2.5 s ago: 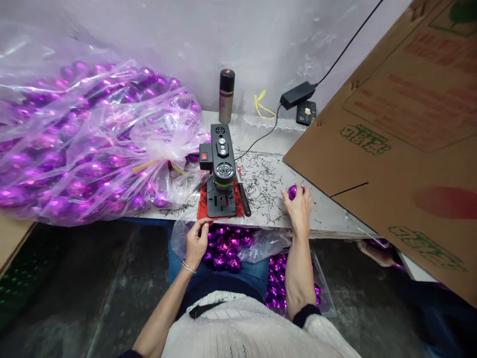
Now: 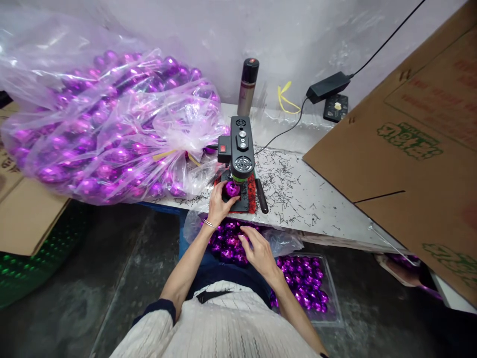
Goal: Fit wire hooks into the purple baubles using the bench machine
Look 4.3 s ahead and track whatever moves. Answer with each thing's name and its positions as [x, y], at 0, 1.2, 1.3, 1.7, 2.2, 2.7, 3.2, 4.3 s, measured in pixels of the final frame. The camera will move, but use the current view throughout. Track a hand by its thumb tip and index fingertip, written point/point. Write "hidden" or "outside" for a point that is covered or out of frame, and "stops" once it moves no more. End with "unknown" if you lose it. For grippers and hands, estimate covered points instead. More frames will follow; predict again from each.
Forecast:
black lever handle of bench machine: [262, 197] [263, 199] [264, 199] [265, 203] [258, 215] [258, 217] [264, 213] [260, 213]
left hand: [238, 196]/[228, 182] [243, 200]/[235, 182] [243, 201]/[235, 183] [243, 198]/[234, 182] [242, 199]/[234, 182] [242, 200]/[234, 182] [243, 201]/[234, 184] [218, 151]/[216, 150]
right hand: [241, 237]/[238, 228] [258, 204]/[267, 186] [258, 203]/[267, 186] [251, 202]/[255, 186] [250, 203]/[246, 208] [251, 204]/[246, 209] [256, 196]/[249, 206] [253, 197]/[247, 208]

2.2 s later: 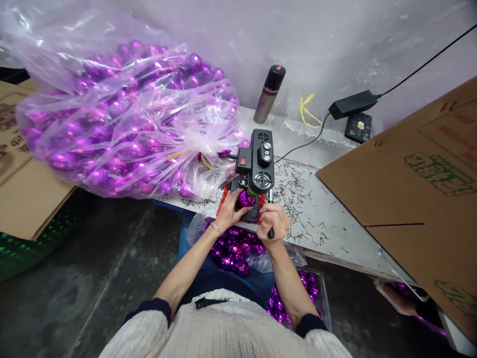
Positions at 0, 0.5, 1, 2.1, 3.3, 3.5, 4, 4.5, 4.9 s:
black lever handle of bench machine: [271, 231] [270, 232] [278, 230] [273, 228] [279, 226] [279, 226] [270, 231] [268, 232] [286, 222]
left hand: [250, 208]/[244, 189] [250, 208]/[244, 189] [251, 210]/[244, 192] [231, 155]/[229, 154] [251, 204]/[246, 190] [253, 205]/[245, 189] [251, 206]/[245, 191] [251, 207]/[245, 192] [250, 218]/[246, 200]
right hand: [265, 218]/[259, 221] [264, 219]/[258, 222] [273, 212]/[263, 221] [269, 212]/[262, 223] [275, 208]/[264, 217] [274, 208]/[264, 217] [266, 216]/[258, 221] [264, 219]/[257, 221] [277, 206]/[267, 218]

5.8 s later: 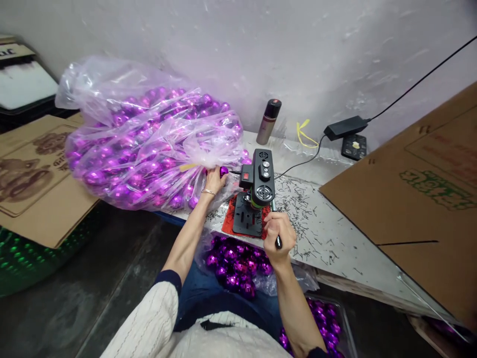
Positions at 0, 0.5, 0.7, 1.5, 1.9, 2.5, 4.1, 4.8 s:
shiny purple bauble: [224, 171] [234, 209] [243, 211] [251, 212] [251, 214] [251, 213] hidden hidden
black lever handle of bench machine: [278, 241] [284, 236] [284, 237] [273, 243] [272, 244] [266, 243] [278, 242] [276, 243]
left hand: [226, 175]/[223, 167] [234, 210]/[230, 197] [246, 216]/[239, 203] [254, 222]/[248, 204] [255, 222]/[249, 205] [255, 220]/[249, 204] [239, 251]/[239, 249] [214, 153]/[226, 134]
right hand: [273, 222]/[265, 233] [276, 216]/[268, 228] [276, 216]/[269, 228] [268, 227]/[261, 233] [267, 229]/[261, 234] [266, 230]/[260, 235] [272, 223]/[263, 232] [270, 224]/[263, 233]

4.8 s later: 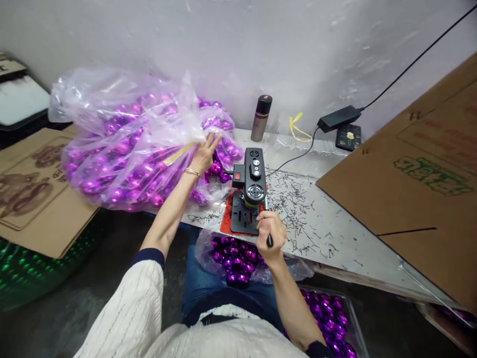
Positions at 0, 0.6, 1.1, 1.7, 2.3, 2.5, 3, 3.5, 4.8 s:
shiny purple bauble: hidden [214, 172] [217, 186] [243, 209] [248, 211] [248, 212] [249, 211] [248, 210] hidden
black lever handle of bench machine: [270, 240] [270, 239] [271, 238] [278, 230] [273, 239] [268, 241] [268, 241] [260, 239] [271, 239]
left hand: [207, 154]/[217, 134] [220, 188]/[219, 183] [213, 182]/[218, 181] [248, 217]/[239, 201] [253, 220]/[245, 202] [253, 219]/[245, 202] [253, 221]/[245, 203] [251, 219]/[245, 203] [231, 174]/[223, 174]
right hand: [263, 221]/[257, 231] [264, 221]/[257, 232] [265, 219]/[258, 230] [269, 211]/[261, 222] [265, 221]/[257, 228] [262, 226]/[255, 229] [262, 229]/[256, 230] [259, 229]/[253, 232] [265, 220]/[257, 231]

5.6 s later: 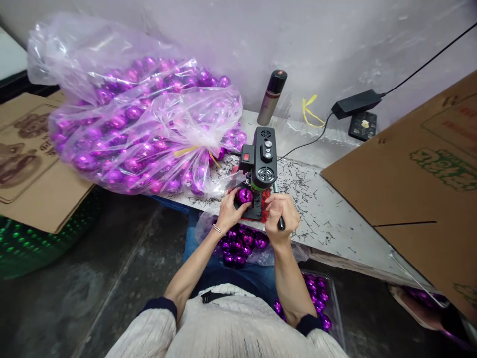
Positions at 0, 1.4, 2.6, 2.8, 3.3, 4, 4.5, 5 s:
shiny purple bauble: hidden hidden hidden [224, 158] [241, 195] [251, 197] stops
black lever handle of bench machine: [281, 223] [272, 227] [278, 224] [278, 224] [289, 217] [285, 220] [273, 226] [271, 227]
right hand: [274, 203]/[266, 212] [268, 214]/[260, 216] [274, 207]/[264, 216] [274, 205]/[264, 215] [282, 195]/[271, 207] [277, 201]/[267, 209] [268, 211]/[260, 214] [268, 213]/[260, 215]

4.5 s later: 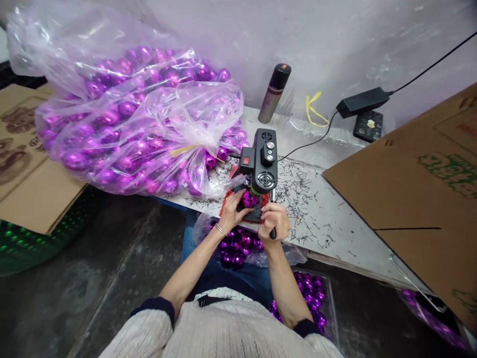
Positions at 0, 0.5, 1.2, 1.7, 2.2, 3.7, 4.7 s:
shiny purple bauble: [250, 199] [249, 200] [245, 212] hidden hidden hidden hidden
shiny purple bauble: hidden hidden hidden hidden [225, 151] [250, 197] [250, 198]
black lever handle of bench machine: [273, 232] [270, 233] [287, 226] [279, 230] [276, 229] [281, 230] [273, 232]
left hand: [252, 209]/[246, 190] [252, 209]/[247, 190] [249, 227]/[242, 204] [233, 198]/[239, 190] [224, 159]/[225, 146] [254, 207]/[249, 189] [251, 208]/[247, 189]
right hand: [268, 216]/[260, 219] [268, 218]/[259, 219] [281, 206]/[269, 217] [274, 211]/[265, 221] [272, 212]/[262, 222] [275, 210]/[265, 218] [269, 215]/[260, 218]

